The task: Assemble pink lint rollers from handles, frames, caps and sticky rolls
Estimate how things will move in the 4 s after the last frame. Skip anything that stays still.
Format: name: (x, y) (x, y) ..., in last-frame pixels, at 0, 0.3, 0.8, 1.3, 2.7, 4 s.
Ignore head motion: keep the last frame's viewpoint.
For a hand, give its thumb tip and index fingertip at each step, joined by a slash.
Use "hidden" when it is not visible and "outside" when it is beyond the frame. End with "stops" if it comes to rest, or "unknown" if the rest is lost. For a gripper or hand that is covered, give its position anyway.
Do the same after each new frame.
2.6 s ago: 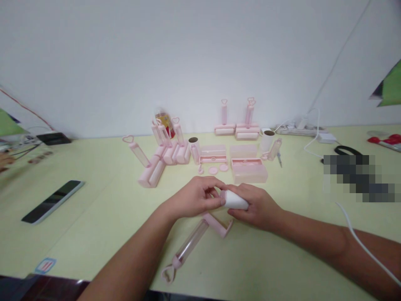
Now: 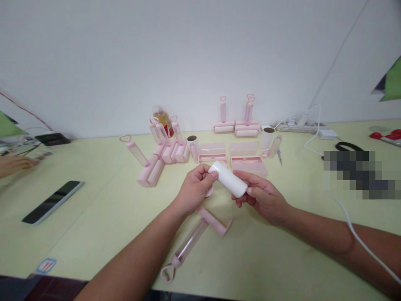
white sticky roll: (228, 180) (227, 180) (221, 168) (232, 174) (245, 191) (280, 156)
round pink end cap: (209, 191) (208, 191) (209, 184) (225, 193) hidden (239, 186)
round pink end cap: (242, 193) (242, 196) (239, 185) (230, 203) hidden (256, 193)
left hand: (220, 172)/(214, 176) (219, 171)/(213, 175) (210, 165)/(207, 173) (222, 173)/(218, 180) (240, 193)/(236, 198) (206, 185)/(199, 184)
right hand: (245, 192)/(233, 174) (244, 195)/(233, 176) (239, 184)/(238, 182) (238, 210)/(228, 209) (252, 205)/(248, 181) (285, 169)/(284, 163)

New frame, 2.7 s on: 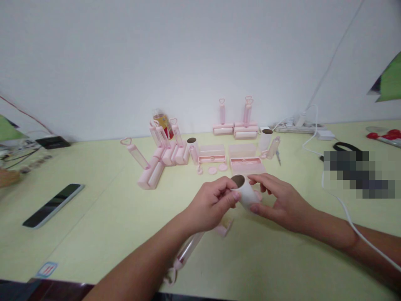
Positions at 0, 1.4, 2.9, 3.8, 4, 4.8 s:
white sticky roll: (245, 192) (280, 156) stops
pink roller frame: (222, 228) (222, 228) (255, 220) (252, 205) (247, 213) (247, 218)
clear pink roller handle: (190, 247) (190, 247) (230, 217) (223, 202) (220, 208) (237, 194)
pink heart-loop handle cap: (173, 273) (173, 273) hidden hidden hidden (209, 195)
left hand: (240, 194)/(236, 199) (206, 186)/(199, 185) (246, 235)/(247, 224) (225, 214)/(231, 206) (220, 222)/(230, 209) (225, 206)/(221, 198)
right hand: (252, 206)/(248, 182) (283, 170)/(283, 165) (248, 219)/(246, 228) (244, 200)/(245, 204) (244, 212)/(246, 217) (254, 199)/(250, 192)

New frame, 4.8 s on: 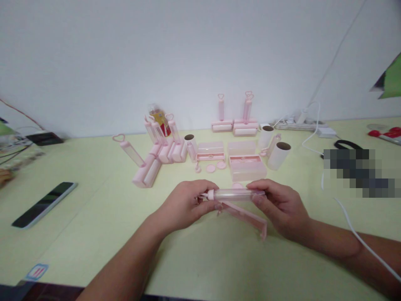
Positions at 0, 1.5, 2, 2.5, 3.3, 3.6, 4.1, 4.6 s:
pink roller frame: (243, 217) (243, 217) (243, 217) (243, 217) (245, 217) (242, 229) (248, 178) (246, 182)
clear pink roller handle: (236, 195) (275, 165) (290, 161) (290, 163) stops
pink heart-loop handle cap: (206, 196) (197, 181) (243, 190) (257, 184) (276, 178) stops
left hand: (222, 207)/(219, 197) (209, 185)/(203, 182) (246, 193)/(242, 189) (278, 180)/(280, 179) (233, 219)/(230, 213) (224, 222)/(220, 225) (234, 183)/(230, 185) (238, 186)/(232, 183)
right hand: (253, 199)/(249, 192) (273, 170)/(272, 162) (288, 164)/(294, 155) unknown

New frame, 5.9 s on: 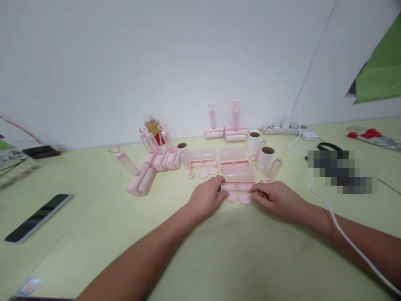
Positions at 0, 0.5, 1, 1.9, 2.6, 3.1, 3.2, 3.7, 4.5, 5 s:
white sticky roll: (265, 160) (265, 160) (265, 160) (265, 160) (263, 162) (262, 166) (261, 171) (246, 190) (241, 186) (248, 179)
round pink end cap: (244, 199) (244, 199) (244, 199) (244, 199) (238, 208) (228, 200) (222, 197) (226, 213) (215, 193) (217, 183)
pink roller frame: (237, 186) (232, 189) (215, 187) (199, 190) (199, 190) (199, 190) hidden hidden hidden hidden
translucent pink roller cover: (239, 173) (234, 177) (209, 181) (204, 182) stops
left hand: (227, 194)/(225, 185) (226, 203)/(221, 189) (222, 206)/(220, 203) (230, 202)/(231, 200) (237, 218)/(232, 214) (231, 205)/(230, 206) (223, 195)/(223, 199) (237, 227)/(226, 177) (229, 197)/(216, 180) (222, 187)/(218, 173)
right hand: (254, 196)/(254, 199) (243, 200)/(240, 183) (225, 202)/(218, 187) (267, 170)/(266, 162) (269, 162)/(267, 158) (279, 175)/(283, 170) (280, 177)/(280, 173) (263, 184)/(263, 184) (255, 188)/(257, 188) (260, 180)/(261, 180)

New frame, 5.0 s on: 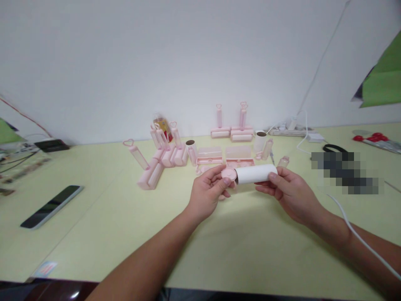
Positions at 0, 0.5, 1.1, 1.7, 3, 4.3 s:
white sticky roll: (256, 174) (257, 176) (257, 178) (255, 178) (248, 184) (219, 173)
round pink end cap: (229, 175) (234, 186) (235, 188) (235, 187) (225, 182) hidden
left hand: (233, 180)/(228, 168) (236, 184)/(234, 188) (238, 187)/(231, 188) (236, 183)/(230, 185) (235, 185)/(230, 168) (202, 164)/(210, 167)
right hand: (269, 175)/(269, 176) (271, 175)/(271, 176) (270, 178)/(273, 179) (270, 177)/(271, 179) (263, 193)/(261, 176) (248, 217)/(248, 218)

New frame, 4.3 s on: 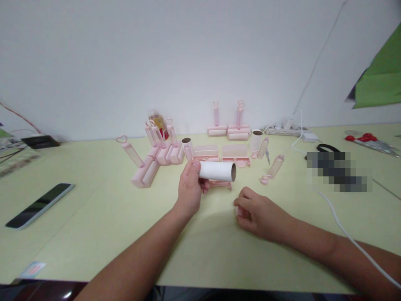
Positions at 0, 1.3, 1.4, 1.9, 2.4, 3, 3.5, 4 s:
white sticky roll: (214, 171) (233, 180) (233, 180) (227, 174) (227, 174) (241, 192) (238, 207) (237, 205)
round pink end cap: (238, 211) (253, 180) (253, 179) (246, 171) (246, 173) hidden hidden hidden
left hand: (198, 162)/(205, 166) (218, 171)/(221, 180) (217, 170)/(221, 180) (211, 167)/(219, 176) (211, 166)/(217, 175) (234, 187)/(225, 189) (234, 219)/(224, 207) (232, 209)/(224, 200)
right hand: (243, 216)/(242, 216) (254, 193)/(256, 186) (254, 195)/(258, 184) (253, 198)/(249, 177) (255, 202)/(250, 177) (248, 200)/(243, 182) (240, 215)/(236, 203) (256, 180)/(254, 180)

